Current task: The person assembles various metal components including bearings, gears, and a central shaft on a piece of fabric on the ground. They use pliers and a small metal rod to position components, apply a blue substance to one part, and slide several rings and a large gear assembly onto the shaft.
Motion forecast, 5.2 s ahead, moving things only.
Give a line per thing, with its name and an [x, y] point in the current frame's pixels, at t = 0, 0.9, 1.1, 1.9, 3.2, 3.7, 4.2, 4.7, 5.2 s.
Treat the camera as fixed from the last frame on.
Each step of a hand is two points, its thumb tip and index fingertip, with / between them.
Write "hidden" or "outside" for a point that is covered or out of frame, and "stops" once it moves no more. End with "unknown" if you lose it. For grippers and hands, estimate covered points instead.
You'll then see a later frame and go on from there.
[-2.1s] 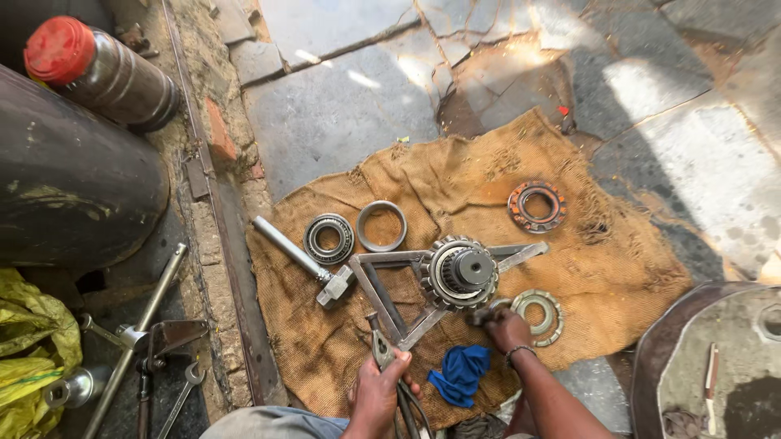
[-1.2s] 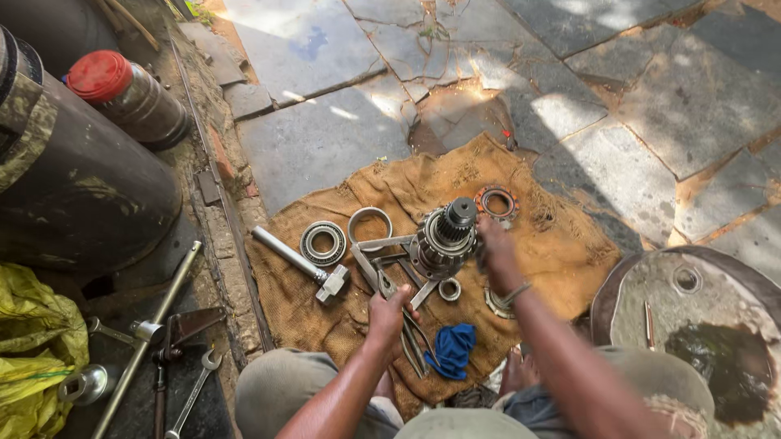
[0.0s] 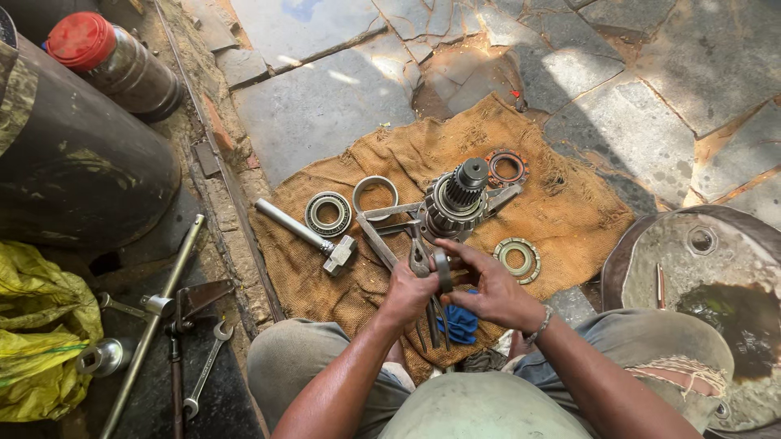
long metal pliers: [427, 293] [411, 289] stops
small steel spacer ring: [442, 272] [460, 192] [462, 193] [458, 199] [459, 200] [465, 183] [463, 187] [459, 197] [456, 197]
left hand: [445, 272]/[444, 261] [424, 257]/[415, 260] [424, 257]/[416, 260] [424, 261]/[416, 262] [428, 265]/[418, 267] [431, 263]/[422, 268] [432, 267]/[423, 268] stops
right hand: [448, 299]/[439, 241] [454, 214]/[462, 177] [451, 217]/[464, 178] [446, 228]/[465, 175] [446, 220]/[469, 175] [460, 209]/[472, 163] [454, 211]/[467, 172] [449, 221]/[467, 172] [455, 216]/[471, 164]

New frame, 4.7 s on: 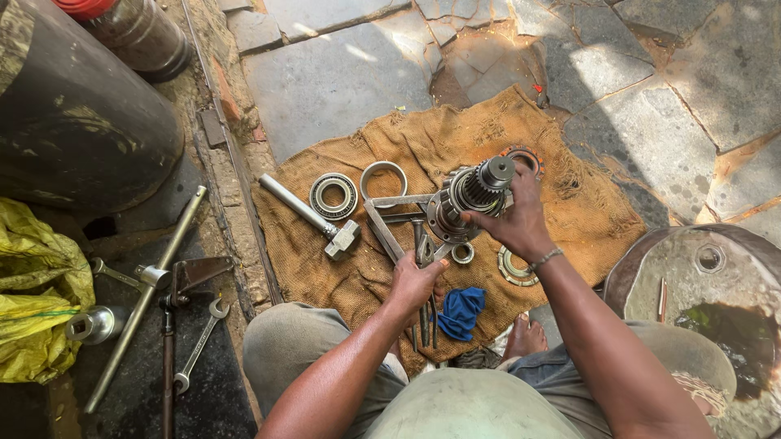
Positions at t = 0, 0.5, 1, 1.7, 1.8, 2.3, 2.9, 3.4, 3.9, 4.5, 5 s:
long metal pliers: [423, 287] [423, 287] [422, 287] [424, 288] [423, 287] [424, 288] [423, 291] [424, 292] [421, 290] [438, 307] [479, 315]
small steel spacer ring: [480, 193] [478, 193] [509, 154] [482, 183] [480, 186] [475, 188] [475, 188] [549, 137] [462, 283] [451, 289] [484, 295]
left hand: [444, 263]/[435, 264] [444, 265]/[434, 265] [443, 266]/[435, 267] [445, 267]/[434, 266] [445, 268]/[434, 269] [445, 269]/[434, 269] [446, 271]/[434, 271] [443, 272]/[433, 270] [430, 260]/[429, 265] [442, 284]/[438, 282] [412, 236]/[417, 229]
right hand: [466, 217]/[491, 167] [474, 212]/[499, 160] [501, 179]/[546, 124] [468, 200]/[509, 166] [465, 206]/[503, 167] [462, 214]/[503, 143] [464, 210]/[499, 156] [546, 153]/[590, 108] [460, 276]/[453, 270] [434, 313]/[447, 280] [470, 316]/[478, 289]

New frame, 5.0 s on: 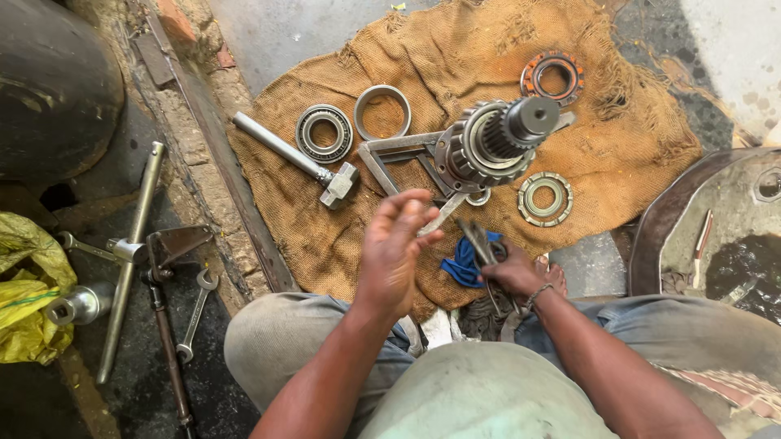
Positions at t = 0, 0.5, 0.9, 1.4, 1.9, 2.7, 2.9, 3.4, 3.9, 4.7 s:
long metal pliers: [491, 266] [451, 271] [457, 283] stops
small steel spacer ring: [495, 252] hidden hidden hidden hidden [464, 235] stops
large silver bearing race ring: [382, 113] [382, 113] [386, 132] [392, 140] [342, 133] [347, 259] [357, 259] [422, 268] [415, 299] [454, 289]
blue cloth rag: [465, 262] [465, 262] [465, 262] [465, 262] [465, 262] [461, 261] [455, 269] [491, 269] [439, 296] [461, 244]
left hand: [413, 209]/[420, 199] [266, 236]/[283, 223] [286, 265]/[305, 253] [283, 269]/[302, 257] [291, 239]/[287, 222] [349, 257]/[347, 255] [367, 269]/[364, 266] [437, 292]/[429, 281] [425, 315]/[424, 306] [458, 316]/[451, 310]
right hand: [480, 275]/[490, 245] [434, 256]/[438, 252] [382, 116]/[395, 104] [398, 134]/[414, 127] [368, 143]/[375, 140] [480, 276]/[482, 246] [474, 273]/[476, 272] [519, 259]/[513, 252] [463, 328]/[448, 307] [448, 263]/[450, 263]

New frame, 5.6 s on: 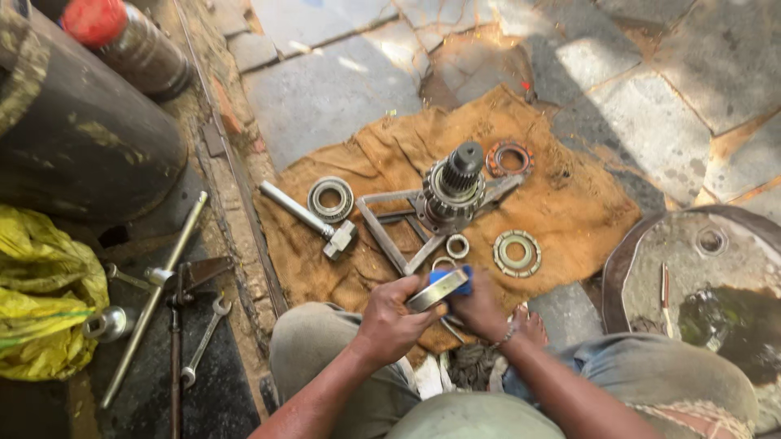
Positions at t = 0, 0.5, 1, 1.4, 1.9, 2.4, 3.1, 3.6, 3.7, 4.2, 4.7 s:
large silver bearing race ring: [437, 290] [426, 293] [462, 204] [459, 183] [451, 192] [457, 194] stops
blue cloth rag: [451, 280] [462, 318] [470, 300] stops
left hand: [442, 310]/[431, 305] [435, 313]/[405, 315] [482, 265]/[418, 162] [468, 229]/[428, 151] [446, 203]/[414, 161] [425, 187]/[419, 178] [432, 196]/[417, 176] [428, 193]/[425, 188] [425, 193]/[425, 190] [424, 191]/[421, 185] [426, 178]/[413, 186]
right hand: [436, 292]/[433, 279] [460, 278]/[440, 295] [494, 186]/[481, 164] [499, 159]/[492, 147] [486, 179]/[480, 164] [493, 186]/[489, 170] [490, 200]/[486, 201] [500, 178]/[490, 178] [491, 185]/[481, 185] [501, 178]/[495, 177] [495, 192]/[502, 198]

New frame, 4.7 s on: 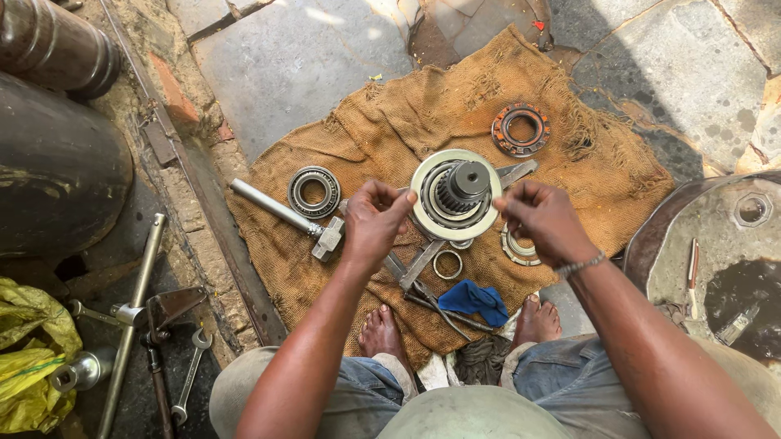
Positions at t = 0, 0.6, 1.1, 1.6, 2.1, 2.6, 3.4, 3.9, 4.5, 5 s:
left hand: [413, 193]/[400, 199] [416, 195]/[407, 202] [407, 195]/[399, 193] [409, 200]/[401, 195] [418, 205]/[407, 195] [419, 198]/[405, 192] [416, 208]/[406, 192] [350, 177]/[347, 168] [277, 168]/[285, 166] [208, 169]/[224, 166]
right hand: [496, 202]/[505, 207] [510, 215]/[512, 232] [483, 229]/[488, 241] [487, 214]/[486, 228] [494, 203]/[491, 204] [499, 202]/[493, 213] [489, 241]/[484, 238] [506, 210]/[512, 221] [491, 206]/[491, 206] [480, 215]/[441, 132]

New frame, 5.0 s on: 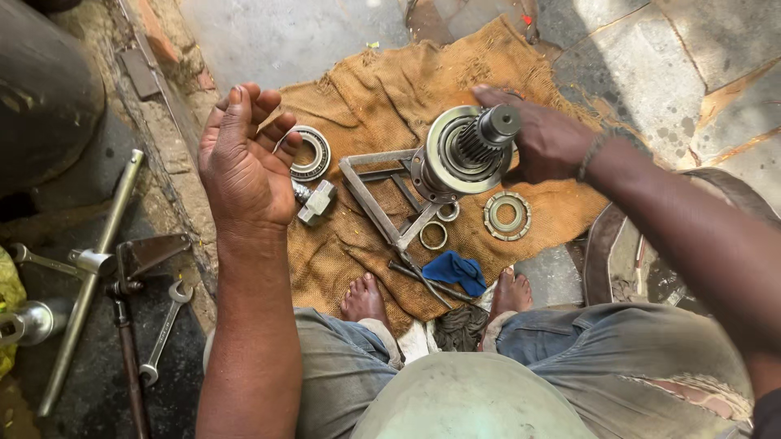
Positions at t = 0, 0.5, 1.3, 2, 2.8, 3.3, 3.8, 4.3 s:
left hand: [234, 93]/[248, 93] [249, 94]/[265, 94] [240, 89]/[257, 88] [235, 93]/[251, 91] [254, 99]/[269, 97] [263, 98]/[276, 99] [267, 97]/[282, 97] [270, 109]/[284, 109]
right hand: [503, 183]/[475, 90] [469, 267]/[488, 268] [527, 122]/[529, 137] [536, 112]/[526, 132] [525, 129]/[515, 147] [507, 181]/[498, 198] [460, 245]/[458, 244] [464, 265]/[467, 260]

